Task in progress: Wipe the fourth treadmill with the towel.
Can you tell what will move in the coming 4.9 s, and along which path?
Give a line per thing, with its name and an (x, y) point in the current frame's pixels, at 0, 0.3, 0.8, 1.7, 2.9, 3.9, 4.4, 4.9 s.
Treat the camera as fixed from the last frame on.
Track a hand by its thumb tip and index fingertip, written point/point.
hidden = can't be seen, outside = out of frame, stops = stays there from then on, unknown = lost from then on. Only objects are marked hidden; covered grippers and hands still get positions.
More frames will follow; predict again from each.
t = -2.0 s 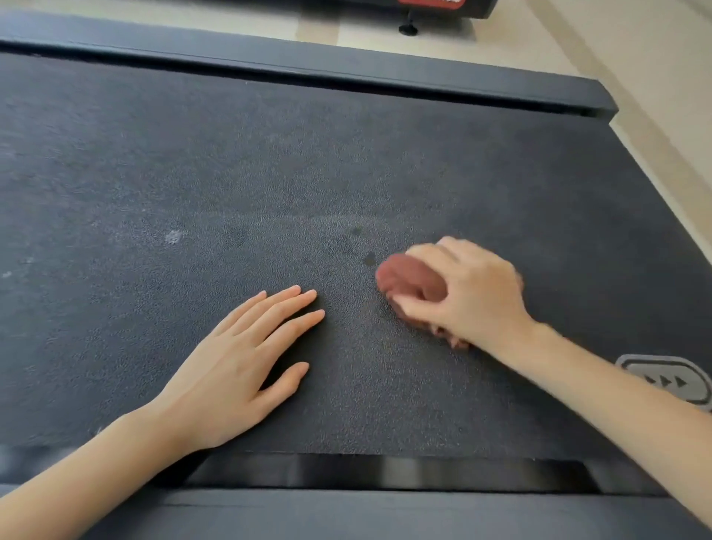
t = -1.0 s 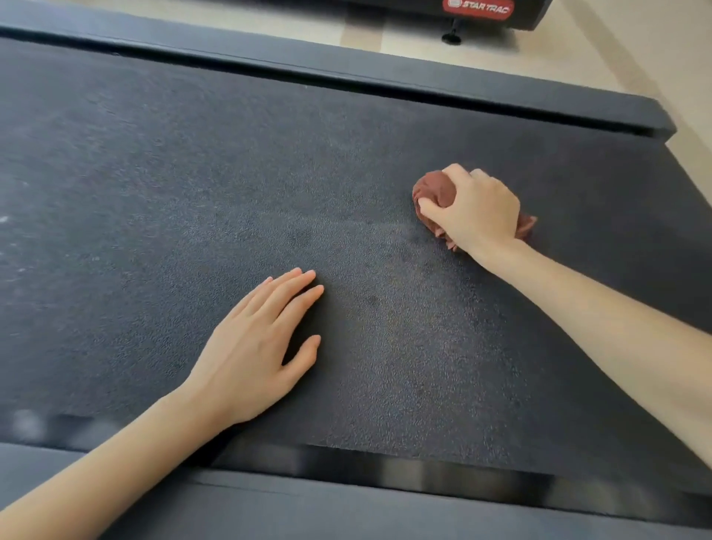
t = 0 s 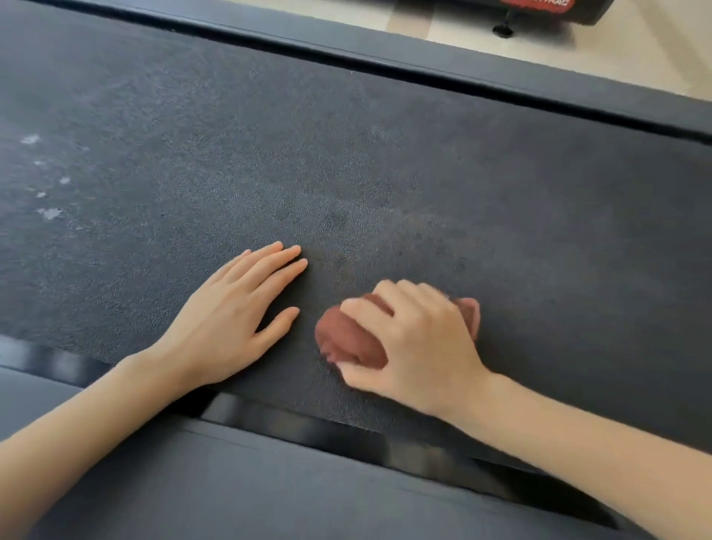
reddish-brown towel: (384, 337) (426, 247) (367, 342) (336, 298) (260, 217) (114, 333) (223, 158) (69, 260)
left hand: (299, 307)/(305, 262) (291, 306)/(300, 264) (283, 310)/(296, 260) (195, 323)/(209, 277) (33, 318)/(82, 270) (9, 291)/(24, 237) outside/(1, 244) outside
right hand: (342, 358)/(352, 314) (386, 244)/(398, 214) (316, 368)/(334, 324) (292, 314)/(303, 278) (205, 210)/(238, 189) (55, 341)/(103, 302) (171, 140)/(211, 125) (15, 273)/(50, 242)

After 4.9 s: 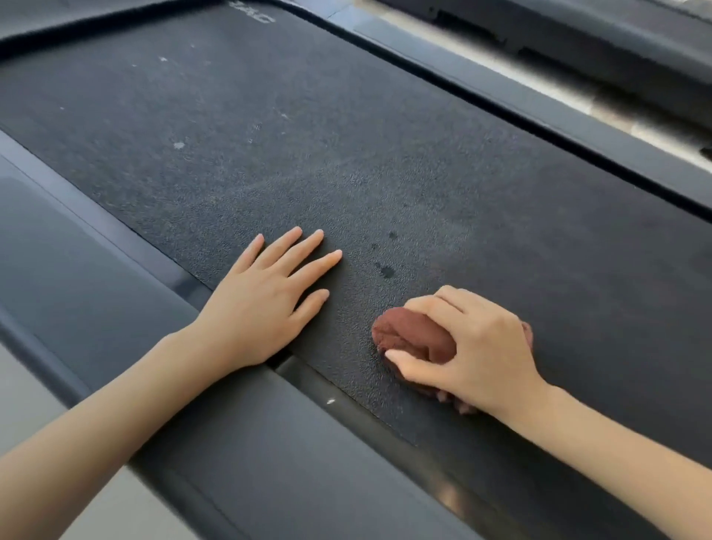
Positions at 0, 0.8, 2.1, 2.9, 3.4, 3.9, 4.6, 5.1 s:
reddish-brown towel: (439, 352) (378, 334) (370, 169) (330, 199) (234, 223) (286, 107) (272, 111) (278, 111)
left hand: (334, 285)/(341, 244) (278, 263)/(287, 217) (270, 269)/(282, 223) (166, 215)/(190, 181) (139, 220)/(164, 185) (120, 173)/(148, 140) (87, 149)/(127, 128) (62, 130)/(106, 110)
right hand: (391, 348)/(405, 315) (332, 344)/(346, 305) (327, 147)/(353, 134) (285, 168)/(322, 161) (188, 210)/(224, 193) (245, 83)/(275, 77) (230, 84)/(262, 80) (244, 92)/(273, 82)

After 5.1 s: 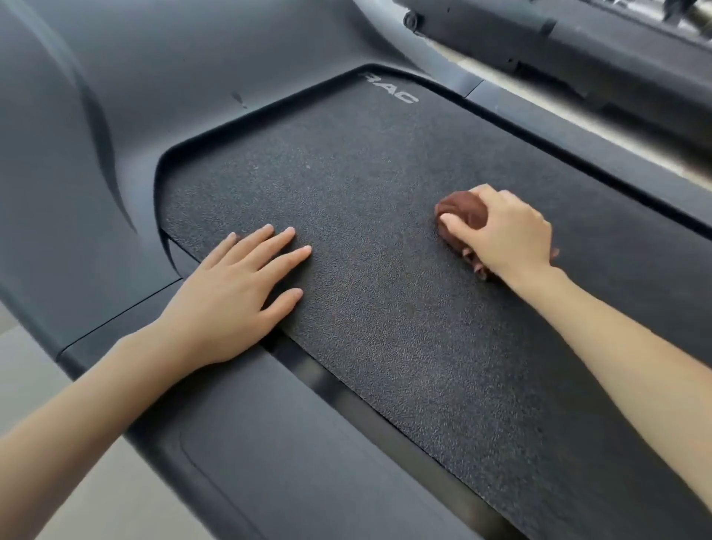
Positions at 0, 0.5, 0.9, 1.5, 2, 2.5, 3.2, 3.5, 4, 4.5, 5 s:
reddish-brown towel: (478, 232) (384, 321) (377, 235) (350, 197) (362, 142) (307, 97) (197, 179) (291, 288) (222, 220) (309, 230) (318, 233)
left hand: (299, 288)/(312, 240) (296, 285)/(304, 235) (269, 245)/(278, 204) (235, 227)/(253, 193) (231, 231)/(253, 201) (164, 204)/(169, 173) (118, 183)/(103, 128) (146, 186)/(136, 155) (136, 183)/(137, 151) (183, 233)/(183, 199) (229, 263)/(241, 215)
right hand: (445, 211)/(467, 195) (341, 321)/(355, 289) (330, 218)/(357, 202) (303, 189)/(328, 170) (326, 119)/(351, 112) (278, 65)/(298, 65) (152, 204)/(152, 171) (259, 330)/(248, 293) (172, 241)/(182, 210) (272, 239)/(269, 215) (274, 227)/(292, 205)

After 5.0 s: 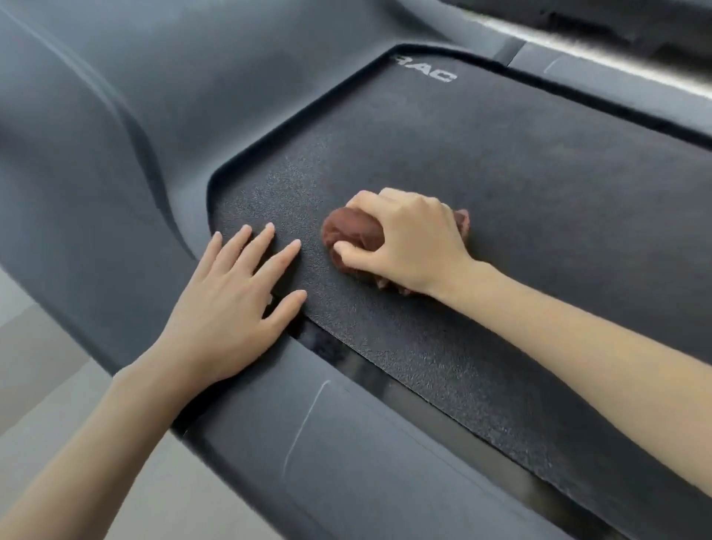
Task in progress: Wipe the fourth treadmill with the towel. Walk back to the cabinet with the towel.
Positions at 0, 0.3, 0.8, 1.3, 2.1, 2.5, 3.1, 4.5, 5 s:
reddish-brown towel: (382, 243) (562, 445) outside outside hidden hidden hidden hidden hidden
left hand: (302, 290)/(299, 233) (364, 345)/(374, 283) (533, 526)/(568, 474) outside unknown
right hand: (336, 243)/(349, 216) (517, 452)/(519, 401) outside outside unknown

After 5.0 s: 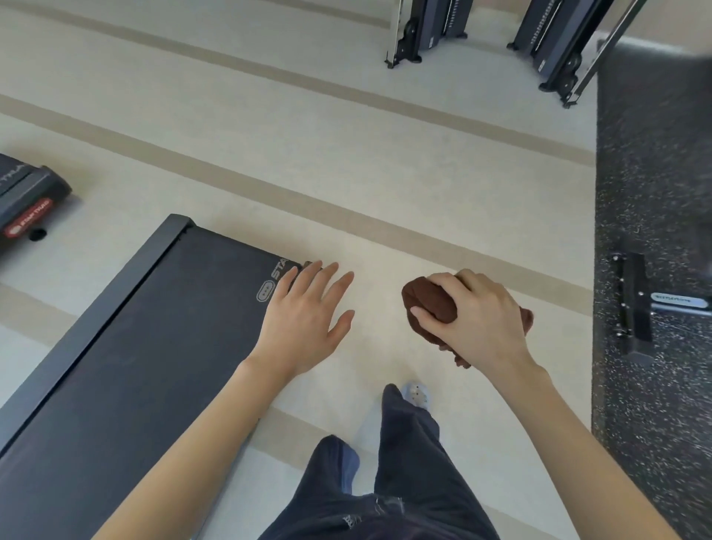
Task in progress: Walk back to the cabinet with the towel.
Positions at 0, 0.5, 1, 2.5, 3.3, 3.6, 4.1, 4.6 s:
reddish-brown towel: (452, 316) (539, 197) (477, 119) outside outside outside outside outside
left hand: (347, 305)/(342, 277) (451, 194)/(443, 171) (416, 111)/(406, 111) outside outside outside outside outside
right hand: (420, 310)/(434, 290) (509, 192)/(514, 179) (456, 118)/(461, 107) outside outside outside outside outside

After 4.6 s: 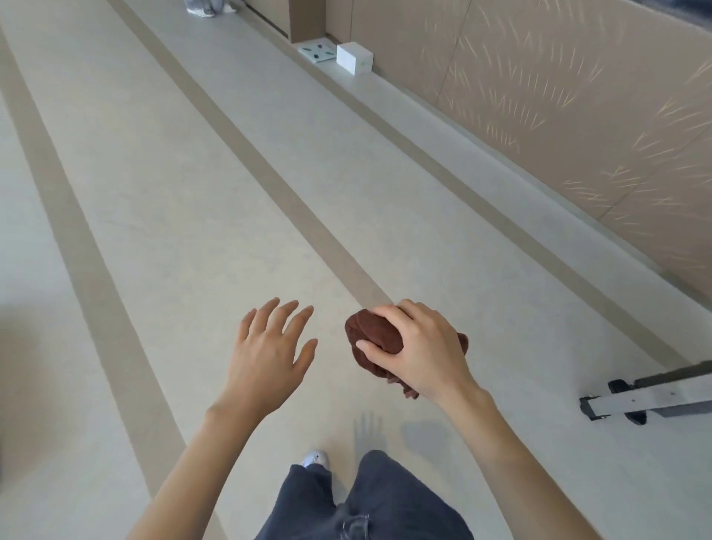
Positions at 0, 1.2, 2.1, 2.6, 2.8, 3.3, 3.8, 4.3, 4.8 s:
reddish-brown towel: (392, 349) (347, 144) (281, 47) outside outside outside outside outside outside
left hand: (313, 337)/(305, 315) (298, 147)/(295, 144) (235, 50)/(235, 47) outside outside outside outside outside outside
right hand: (362, 342)/(373, 318) (328, 138)/(335, 138) (267, 45)/(273, 42) outside outside outside outside outside outside

